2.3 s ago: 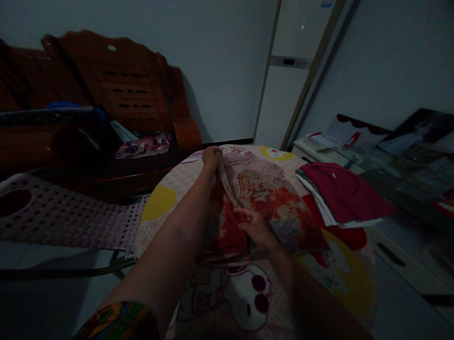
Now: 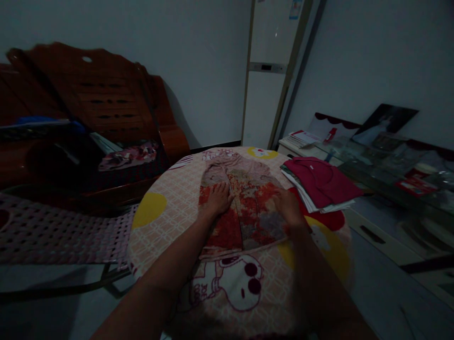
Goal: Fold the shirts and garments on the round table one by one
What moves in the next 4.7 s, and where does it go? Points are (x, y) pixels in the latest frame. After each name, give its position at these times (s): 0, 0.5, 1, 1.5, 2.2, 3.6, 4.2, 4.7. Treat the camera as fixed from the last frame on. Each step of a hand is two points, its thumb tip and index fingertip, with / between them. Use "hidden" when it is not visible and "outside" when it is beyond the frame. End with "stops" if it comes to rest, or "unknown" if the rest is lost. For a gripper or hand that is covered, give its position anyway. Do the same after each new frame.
left hand: (232, 195)/(228, 185) (232, 195)/(228, 185) (232, 195)/(230, 185) (231, 195)/(231, 187) (250, 202)/(256, 193) (247, 200)/(245, 206) stops
right hand: (274, 196)/(271, 194) (286, 199)/(294, 203) (261, 209)/(259, 210) (253, 202)/(252, 206) (261, 172)/(261, 173) (253, 170)/(253, 172) (247, 171)/(246, 170) (256, 167)/(256, 166)

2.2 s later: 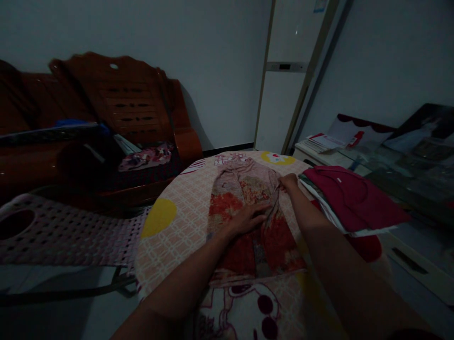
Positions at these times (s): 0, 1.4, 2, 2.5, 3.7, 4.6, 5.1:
left hand: (266, 218)/(272, 206) (262, 215)/(259, 220) (262, 215)/(257, 221) (262, 216)/(258, 222) (260, 216)/(257, 222) (222, 198)/(227, 196) (213, 197)/(212, 196)
right hand: (277, 180)/(277, 182) (268, 178)/(267, 180) (262, 179)/(261, 178) (271, 174)/(271, 173) (269, 184)/(263, 179) (249, 210)/(250, 212) (227, 262)/(229, 263)

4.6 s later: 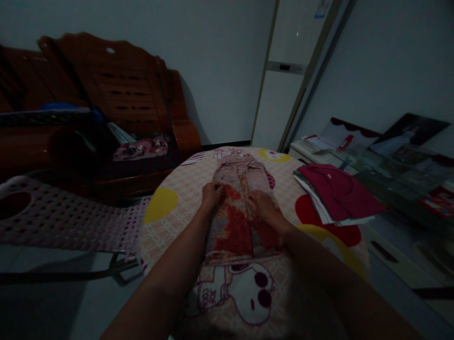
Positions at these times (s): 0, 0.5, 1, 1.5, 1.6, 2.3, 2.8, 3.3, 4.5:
left hand: (221, 189)/(226, 188) (212, 188)/(211, 188) (212, 188)/(212, 188) (206, 186)/(208, 187) (206, 187)/(207, 187) (227, 191)/(228, 183) stops
right hand: (246, 200)/(247, 203) (226, 245)/(229, 246) (214, 260)/(218, 258) (209, 258)/(214, 261) (209, 259)/(214, 262) (253, 220)/(255, 221) (262, 232)/(260, 230) (251, 233)/(259, 241) unknown

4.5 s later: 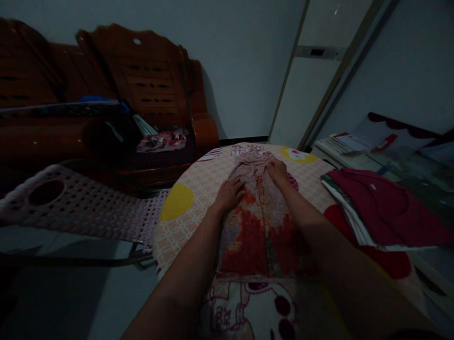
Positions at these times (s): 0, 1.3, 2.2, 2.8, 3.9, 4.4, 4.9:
pink and red floral shirt: (261, 210) (264, 211) (262, 187) (270, 213) (264, 223) stops
left hand: (244, 192)/(245, 183) (248, 272)/(255, 256) (251, 210)/(254, 207) (252, 253)/(257, 250) (248, 175)/(243, 178) (243, 171)/(238, 170) (243, 173)/(242, 174)

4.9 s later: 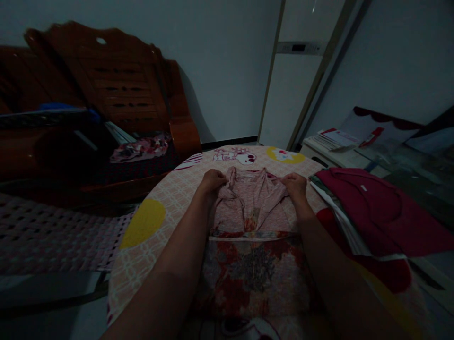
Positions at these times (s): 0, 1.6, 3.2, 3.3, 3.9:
left hand: (226, 181)/(224, 183) (221, 176)/(223, 165) (214, 169)/(220, 162) (214, 168)/(221, 161) (216, 173)/(220, 169)
right hand: (282, 181)/(284, 180) (296, 180)/(293, 180) (285, 168)/(283, 167) (286, 167)/(284, 166) (274, 170)/(270, 170)

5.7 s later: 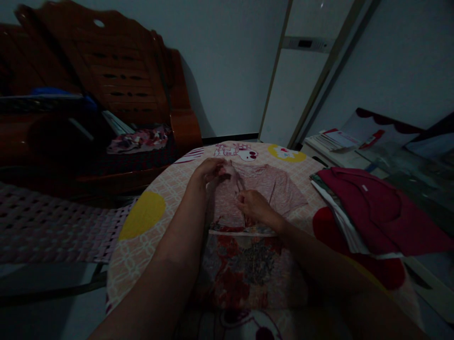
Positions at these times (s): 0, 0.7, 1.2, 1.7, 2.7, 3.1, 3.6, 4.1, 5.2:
left hand: (226, 157)/(226, 158) (221, 169)/(227, 164) (221, 170)/(228, 166) (221, 169)/(221, 165) (266, 182)/(263, 185) (260, 171)/(260, 174) (243, 177)/(247, 165) (243, 177)/(246, 173) (240, 176)/(244, 172)
right hand: (238, 205)/(239, 207) (250, 191)/(252, 196) (258, 182)/(257, 181) (259, 175)/(259, 173) (292, 177)/(295, 177) (271, 157)/(271, 156) (281, 171)/(273, 168) (279, 166)/(277, 165) (280, 178)/(282, 177)

